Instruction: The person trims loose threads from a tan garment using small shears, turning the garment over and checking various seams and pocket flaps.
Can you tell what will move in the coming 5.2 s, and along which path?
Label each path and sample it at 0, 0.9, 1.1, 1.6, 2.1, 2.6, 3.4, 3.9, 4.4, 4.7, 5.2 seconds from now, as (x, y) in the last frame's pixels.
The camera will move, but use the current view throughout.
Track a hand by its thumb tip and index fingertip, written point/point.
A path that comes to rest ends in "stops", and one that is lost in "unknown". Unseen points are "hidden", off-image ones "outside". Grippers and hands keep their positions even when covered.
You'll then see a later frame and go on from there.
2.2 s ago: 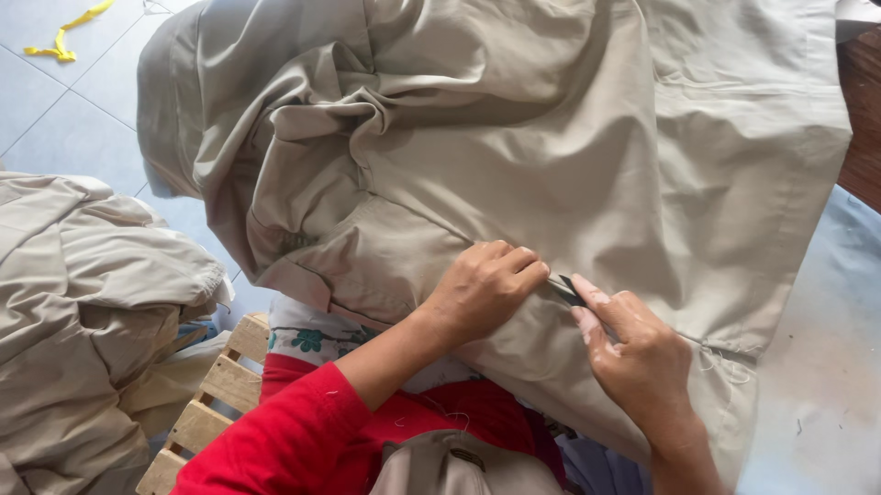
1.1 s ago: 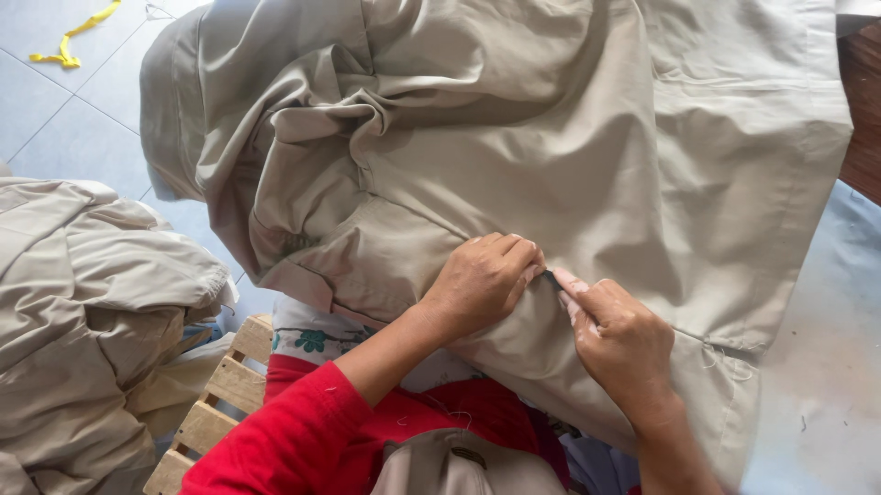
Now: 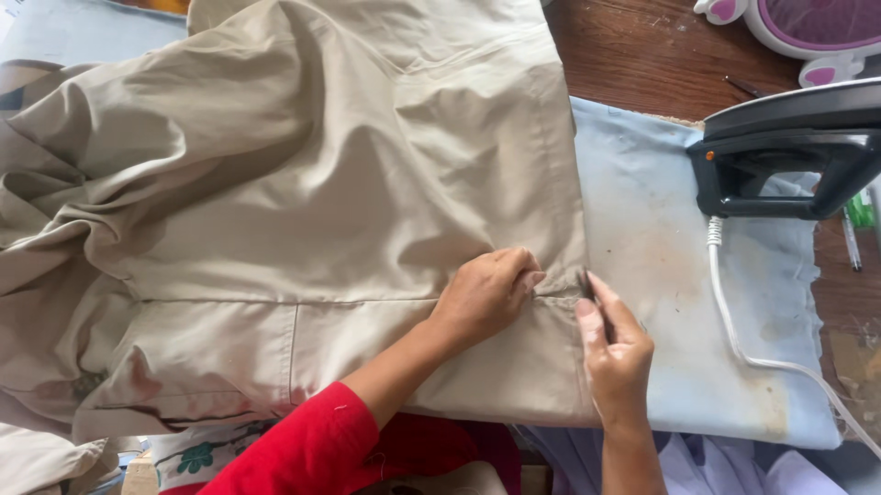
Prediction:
small black shears: (589, 289) (594, 331) (586, 327) (586, 316) (565, 292) (564, 291) (563, 288) (568, 295) (557, 304) (552, 308) (556, 299)
left hand: (539, 282)/(528, 285) (512, 266)/(501, 277) (511, 263)/(526, 269) (538, 297)/(533, 297) (539, 300)/(540, 300) (542, 301)/(543, 301) (541, 306)/(541, 311) (529, 284)/(535, 282) (540, 294)/(529, 292) stops
right hand: (584, 313)/(589, 283) (587, 344)/(589, 314) (582, 340)/(583, 307) (596, 332)/(591, 306) (601, 318)/(576, 291) (594, 315)/(577, 289) (589, 312)/(575, 287) (589, 325)/(576, 294) (573, 334)/(564, 302) (570, 335)/(557, 303) (575, 327)/(560, 296)

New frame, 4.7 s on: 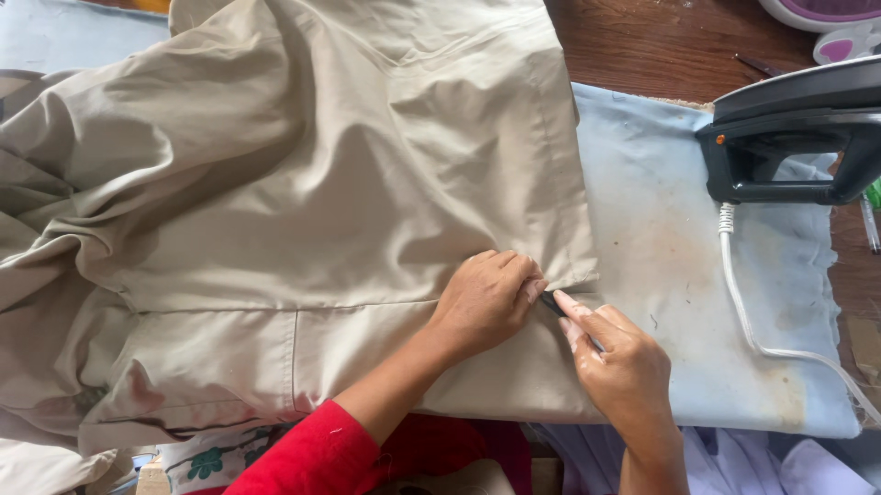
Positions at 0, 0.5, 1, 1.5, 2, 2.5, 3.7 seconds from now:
tan garment: (289, 227) (287, 226) (297, 204) stops
small black shears: (556, 305) (560, 296) (630, 291) (599, 289) (603, 291) (606, 292) (642, 292)
left hand: (541, 288)/(530, 289) (540, 290)/(530, 291) (572, 279)/(563, 294) (584, 268)/(576, 274) (581, 266)/(570, 275) (577, 265)/(572, 273) (594, 288)/(585, 288)
right hand: (575, 332)/(561, 300) (580, 324)/(564, 293) (628, 303)/(634, 278) (611, 315)/(605, 286) (616, 319)/(609, 290) (624, 319)/(612, 288) (635, 306)/(641, 279)

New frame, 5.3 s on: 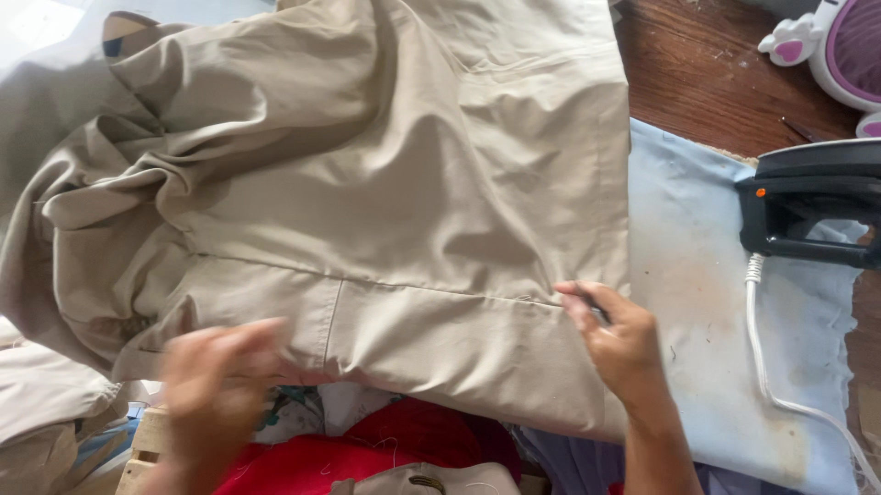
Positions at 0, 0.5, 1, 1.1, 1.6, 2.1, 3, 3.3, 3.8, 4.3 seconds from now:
tan garment: (337, 199) (333, 198) (336, 196) (336, 196) (338, 197) (333, 195) (353, 188) (350, 190) (345, 191) (346, 198)
small black shears: (592, 304) (538, 296) (535, 312) (531, 312) (526, 310) (526, 308) (651, 271) (609, 291) (601, 281) (610, 414)
left hand: (256, 345)/(268, 338) (517, 306)/(507, 308) (510, 296)/(499, 297) (510, 295)/(499, 297) (508, 295)/(496, 297) (507, 297)/(494, 299) (580, 281)/(577, 272) (570, 261)/(570, 277) (580, 256)/(581, 299) (572, 275)/(568, 298)
right hand: (568, 315)/(562, 297) (532, 309)/(531, 313) (544, 342)/(538, 301) (544, 341)/(534, 303) (546, 337)/(527, 304) (544, 334)/(529, 303) (624, 282)/(611, 274) (586, 294)/(582, 285) (592, 290)/(590, 293) (569, 436)/(582, 455)

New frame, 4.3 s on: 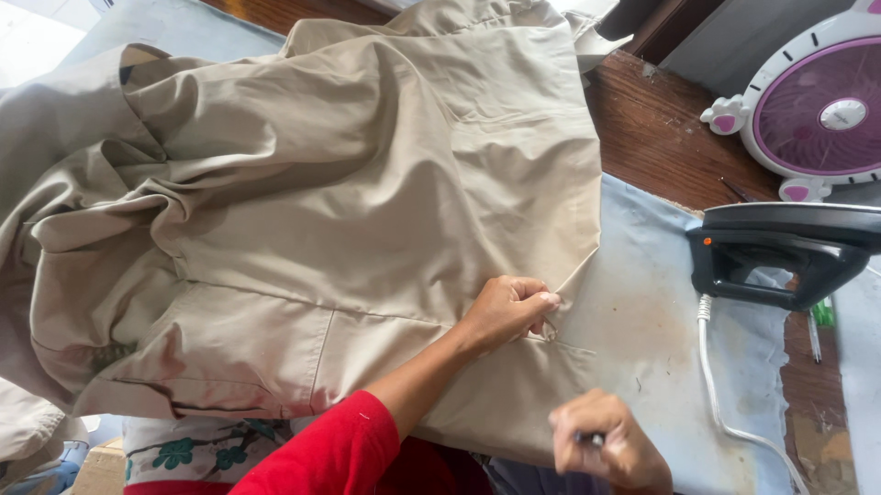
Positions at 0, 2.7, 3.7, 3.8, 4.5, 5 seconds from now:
tan garment: (344, 227) (290, 237) (275, 239) (276, 236) (243, 237) (246, 233)
small black shears: (592, 439) hidden (202, 291) (205, 290) (236, 224) (344, 277)
left hand: (554, 308)/(550, 329) (157, 301)/(182, 305) (158, 303)/(186, 311) (159, 304)/(187, 311) outside (8, 272)/(13, 285)
right hand: (556, 460)/(566, 479) (463, 283)/(456, 257) (238, 311)/(210, 285) (241, 310)/(213, 284) (187, 237)/(233, 225) (331, 293)/(335, 293)

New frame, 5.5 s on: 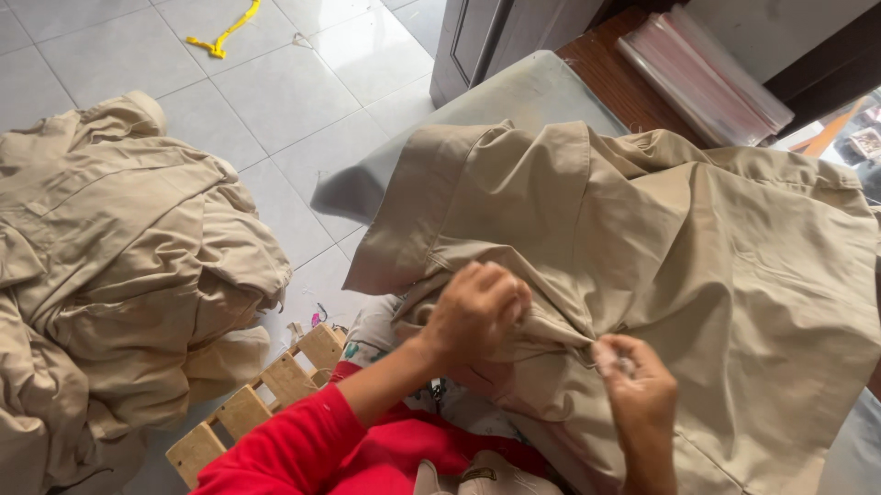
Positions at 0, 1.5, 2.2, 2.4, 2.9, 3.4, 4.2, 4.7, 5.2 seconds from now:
tan garment: (626, 296) (632, 294) (634, 293) (631, 295) (662, 290) (672, 310) (652, 297) (644, 296) (642, 324)
small black shears: (624, 364) (540, 337) (571, 334) (652, 347) (784, 392) (740, 363) (656, 331) (644, 331) (841, 443)
left hand: (525, 299)/(516, 304) (528, 321)/(527, 329) (508, 324)/(494, 345) (461, 274)/(454, 289) (441, 305)/(444, 308) (585, 365)/(589, 339) (549, 328)/(544, 336) (399, 270)/(378, 241) (370, 268)/(375, 304)
right hand: (604, 357)/(603, 353) (552, 364)/(547, 334) (577, 365)/(581, 332) (628, 340)/(630, 335) (724, 383)/(725, 393) (709, 357)/(686, 347) (639, 336)/(617, 342) (626, 338)/(611, 333) (805, 421)/(817, 434)

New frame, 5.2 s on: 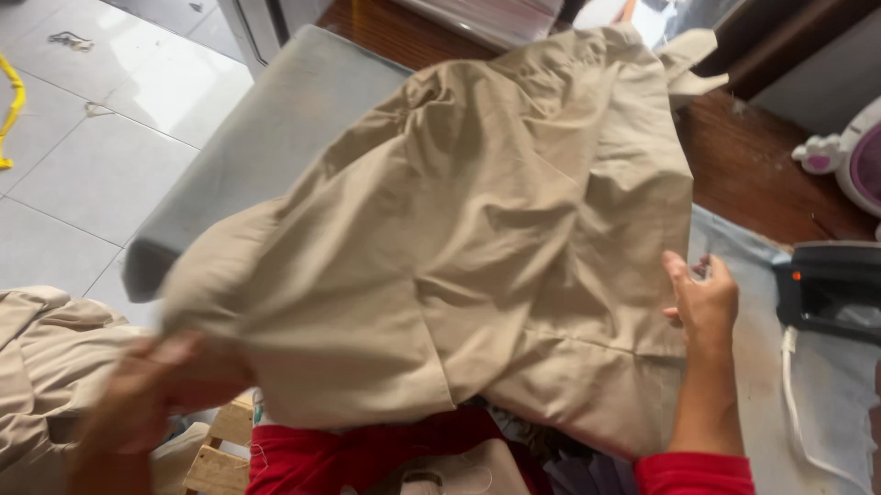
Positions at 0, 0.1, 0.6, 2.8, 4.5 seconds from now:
tan garment: (489, 254) (459, 259) (450, 257) (540, 34) (492, 236)
left hand: (179, 343)/(213, 372) (89, 298)/(74, 296) outside/(25, 212) (114, 4)/outside (308, 217)/(289, 199)
right hand: (666, 265)/(682, 269) (665, 281)/(674, 288) (740, 266)/(734, 266) (705, 268)/(677, 252) (749, 333)/(742, 335)

